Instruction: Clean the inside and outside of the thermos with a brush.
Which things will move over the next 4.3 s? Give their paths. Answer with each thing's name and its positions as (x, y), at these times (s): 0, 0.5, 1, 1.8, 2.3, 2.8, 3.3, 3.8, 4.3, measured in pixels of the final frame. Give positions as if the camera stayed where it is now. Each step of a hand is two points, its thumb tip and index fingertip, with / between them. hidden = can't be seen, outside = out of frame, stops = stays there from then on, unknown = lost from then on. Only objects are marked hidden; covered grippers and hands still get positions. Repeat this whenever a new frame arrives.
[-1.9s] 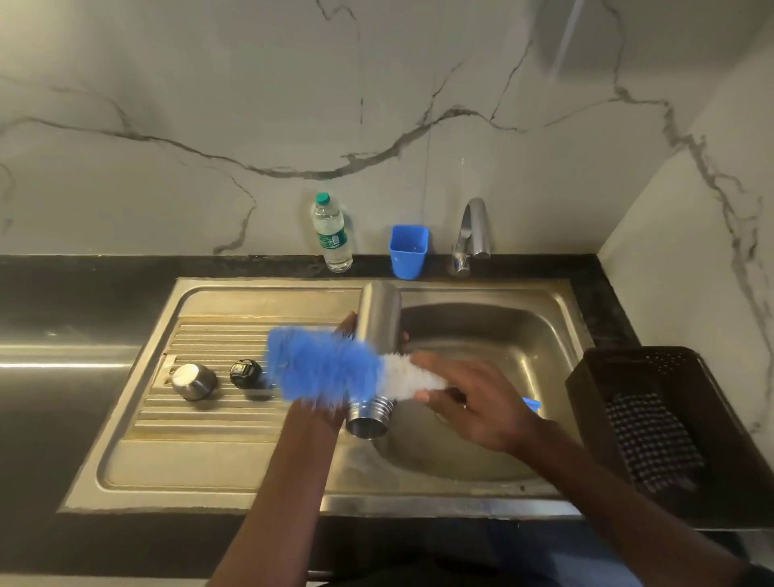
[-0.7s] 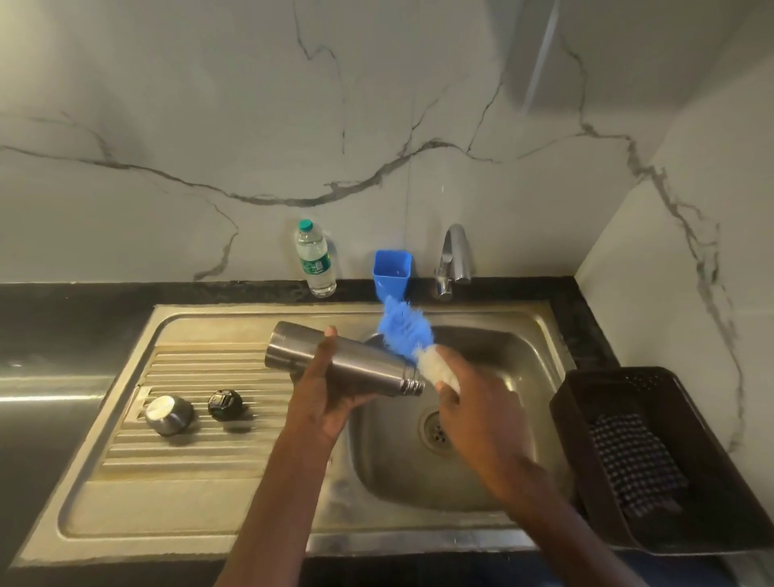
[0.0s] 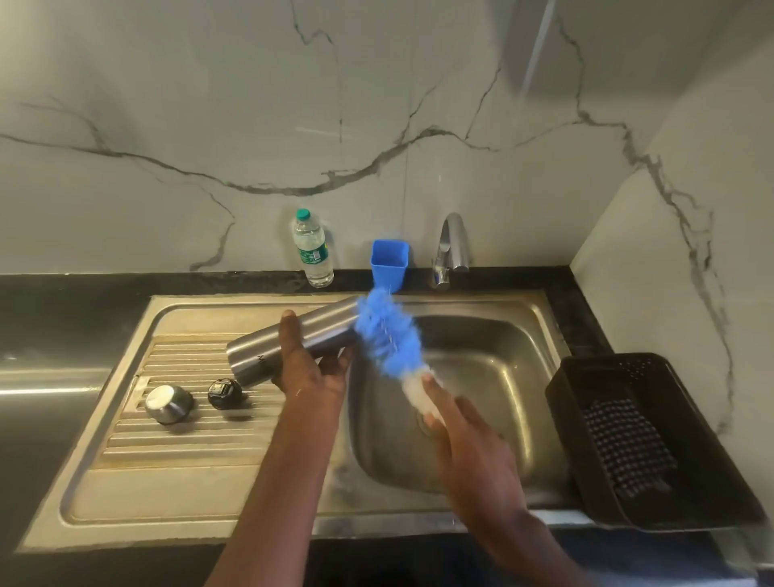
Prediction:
stainless steel thermos: (305, 338) (340, 331) (353, 330) (324, 327) (327, 343) (323, 341) (313, 342) (336, 345) (344, 339)
blue and white bottle brush: (418, 387) (427, 320) (424, 342) (447, 353) (423, 366) (433, 384) (458, 412) (459, 367) (457, 400)
left hand: (299, 306)/(299, 336) (326, 292)/(344, 304) (346, 300)/(369, 315) (335, 319)/(306, 322) (327, 324)/(315, 340) (318, 321)/(310, 340) (297, 326)/(303, 346) (324, 301)/(347, 317) (327, 304)/(367, 322)
right hand: (431, 422)/(427, 370) (448, 323)/(433, 311) (439, 333)/(430, 342) (459, 333)/(449, 342) (428, 373)/(432, 340) (443, 402)/(443, 365) (479, 417)/(472, 389) (465, 364)/(454, 348) (468, 397)/(454, 381)

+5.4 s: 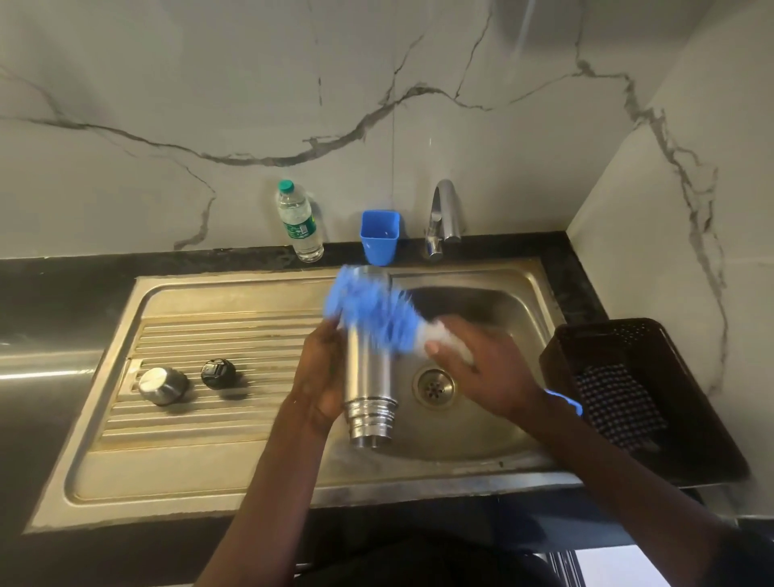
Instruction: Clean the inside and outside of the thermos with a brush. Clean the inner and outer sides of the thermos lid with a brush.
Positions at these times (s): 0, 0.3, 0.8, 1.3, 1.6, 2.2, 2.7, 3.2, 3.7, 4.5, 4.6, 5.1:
stainless steel thermos: (370, 359) (376, 357) (362, 344) (364, 333) (358, 327) (262, 324) (147, 299) (97, 312) (105, 313) stops
blue and white bottle brush: (435, 339) (446, 320) (493, 299) (458, 302) (450, 317) (397, 331) (303, 357) (238, 356) (227, 359) (238, 358) (244, 360) (324, 344)
steel cup-shaped thermos lid: (162, 385) (162, 385) (162, 385) (162, 385) (162, 385) (162, 385) (162, 385) (162, 385) (162, 385) (159, 383) (158, 382) (215, 323)
left hand: (341, 302)/(384, 313) (366, 302)/(399, 324) (397, 349)/(375, 305) (398, 336)/(377, 292) (389, 333)/(366, 292) (297, 324)/(253, 297) (182, 296)/(124, 278) (135, 315)/(81, 290) (137, 323)/(87, 302) (172, 382)/(142, 372) (173, 381)/(143, 367) (196, 303)/(214, 305)
right hand: (437, 341)/(436, 322) (447, 320)/(445, 320) (480, 296)/(472, 267) (452, 306)/(451, 266) (454, 309)/(448, 294) (402, 318)/(402, 318) (297, 337)/(299, 355) (232, 335)/(235, 349) (223, 338)/(224, 349) (222, 361)/(243, 354) (232, 362)/(250, 357) (315, 354)/(324, 326)

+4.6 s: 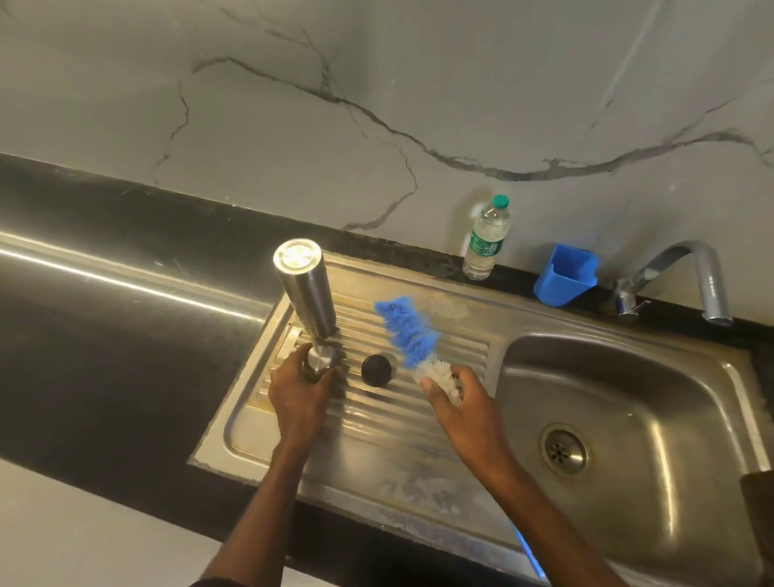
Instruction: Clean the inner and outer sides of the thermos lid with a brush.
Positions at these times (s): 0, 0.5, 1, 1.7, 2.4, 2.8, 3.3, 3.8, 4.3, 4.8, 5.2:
blue and white bottle brush: (437, 378) (531, 392) (631, 414) (688, 397) (690, 400) (678, 402) (694, 406) (691, 387) (673, 392) (679, 403) (661, 424)
steel cup-shaped thermos lid: (321, 359) (412, 328) (582, 331) (585, 308) (612, 322) (587, 346) (612, 319) (629, 302) (578, 343) (582, 329) (537, 302)
left hand: (341, 366)/(317, 343) (414, 307)/(423, 312) (624, 334)/(597, 308) (598, 301)/(593, 319) (662, 307)/(614, 302) (627, 305)/(615, 333) (637, 294)/(628, 320) (635, 319)/(638, 317) (620, 306)/(610, 329) (624, 321)/(615, 326) (592, 314)/(537, 287)
right hand: (427, 377)/(438, 374) (522, 400)/(531, 370) (643, 408)/(614, 420) (676, 400)/(689, 374) (673, 403)/(678, 386) (662, 425)/(692, 384) (672, 414)/(700, 384) (682, 388)/(697, 367) (682, 413)/(693, 373) (664, 412)/(685, 381) (665, 416)/(655, 417)

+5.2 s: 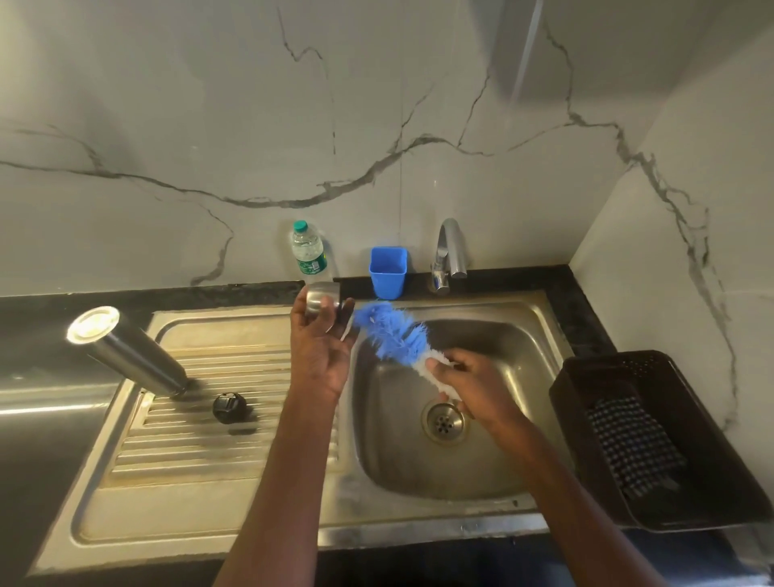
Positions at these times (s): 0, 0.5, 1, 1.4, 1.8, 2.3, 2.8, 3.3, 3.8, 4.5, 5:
blue and white bottle brush: (433, 368) (443, 350) (424, 329) (453, 359) (446, 371) (444, 372) (447, 377) (446, 383) (451, 321) (470, 320) (442, 332)
steel cup-shaped thermos lid: (322, 301) (338, 322) (388, 316) (379, 299) (384, 284) (379, 285) (386, 291) (384, 287) (384, 347) (369, 375) (369, 356)
left hand: (343, 298)/(320, 289) (329, 311)/(338, 305) (385, 307)/(393, 309) (344, 278)/(373, 286) (302, 265)/(360, 268) (284, 259)/(348, 267) (289, 263)/(374, 275) (295, 255)/(362, 272) (293, 267)/(381, 278) (323, 265)/(382, 359) (335, 269)/(386, 364)
right hand: (431, 361)/(430, 364) (442, 351)/(444, 346) (413, 350)/(428, 303) (446, 381)/(456, 334) (446, 394)/(446, 345) (444, 391)/(447, 347) (445, 396)/(447, 349) (444, 396)/(448, 353) (450, 332)/(441, 300) (458, 327)/(442, 303) (432, 338)/(425, 313)

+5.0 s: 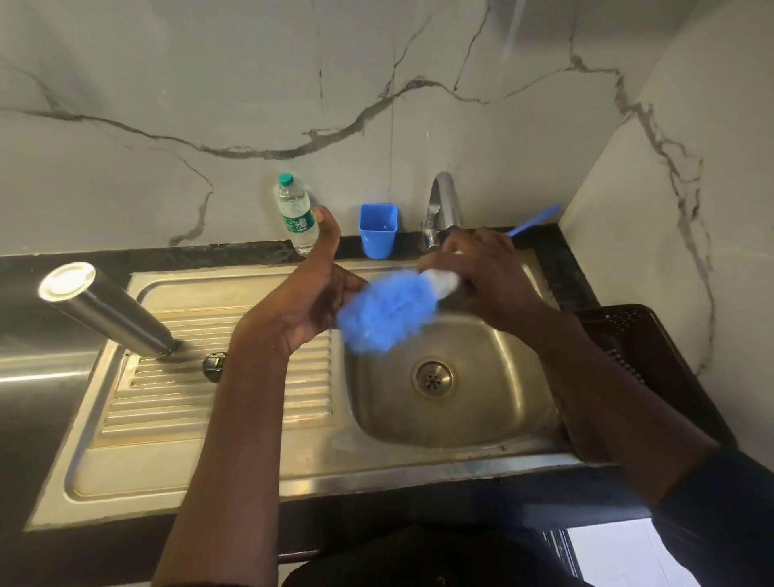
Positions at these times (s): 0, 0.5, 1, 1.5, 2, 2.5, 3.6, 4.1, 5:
blue and white bottle brush: (438, 284) (455, 287) (424, 315) (426, 307) (435, 307) (439, 315) (439, 328) (425, 302) (459, 299)
steel cup-shaped thermos lid: (366, 307) (365, 291) (377, 237) (384, 268) (379, 269) (386, 262) (370, 230) (372, 243) (377, 267)
left hand: (329, 216)/(382, 316) (273, 212)/(372, 253) (368, 246)/(367, 233) (345, 243)/(374, 251) (341, 249)/(373, 257) (374, 269)/(377, 263) (259, 209)/(339, 219) (294, 214)/(350, 219) (379, 276)/(367, 265)
right hand: (427, 291)/(420, 266) (453, 299)/(443, 271) (413, 332)/(409, 311) (423, 315)/(428, 301) (439, 293)/(426, 302) (448, 307)/(437, 318) (441, 333)/(441, 321) (430, 309)/(433, 294) (457, 294)/(453, 299)

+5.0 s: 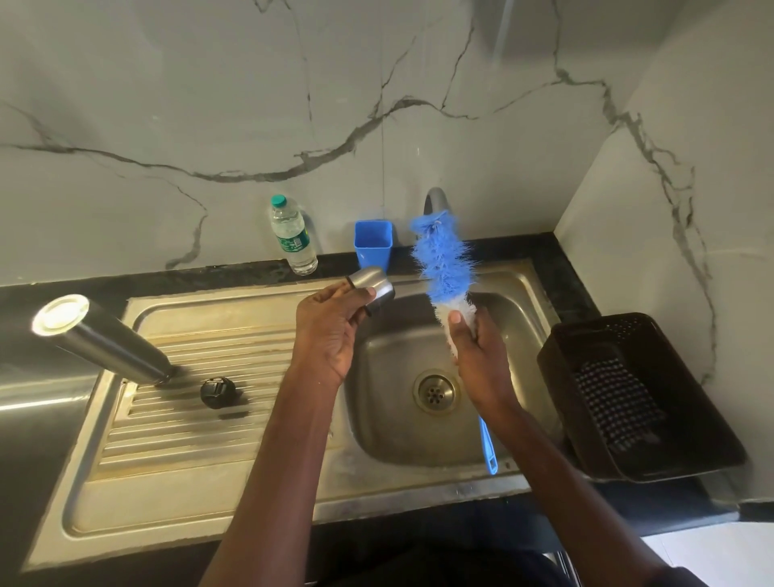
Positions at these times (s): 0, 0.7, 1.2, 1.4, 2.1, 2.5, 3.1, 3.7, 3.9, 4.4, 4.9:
blue and white bottle brush: (456, 317) (440, 317) (444, 321) (428, 327) (429, 337) (456, 335) (464, 356) (435, 330) (450, 332) (457, 379) (439, 364)
steel cup-shaped thermos lid: (371, 288) (361, 302) (364, 298) (365, 297) (364, 289) (364, 284) (342, 278) (369, 291) (358, 303) (337, 296) (334, 276)
left hand: (374, 298)/(361, 286) (332, 270)/(349, 284) (314, 266)/(336, 283) (320, 266)/(354, 278) (356, 298)/(358, 286) (345, 305)/(363, 283) (326, 300)/(332, 286) (356, 300)/(368, 301) (337, 291)/(344, 291) (315, 285)/(328, 281) (316, 280)/(340, 265)
right hand: (454, 313)/(450, 317) (431, 318)/(434, 317) (443, 320)/(452, 327) (427, 329)/(432, 322) (432, 341)/(440, 303) (456, 343)/(459, 305) (460, 354)/(459, 323) (442, 323)/(433, 317) (459, 313)/(441, 320) (459, 348)/(441, 367) (449, 328)/(430, 353)

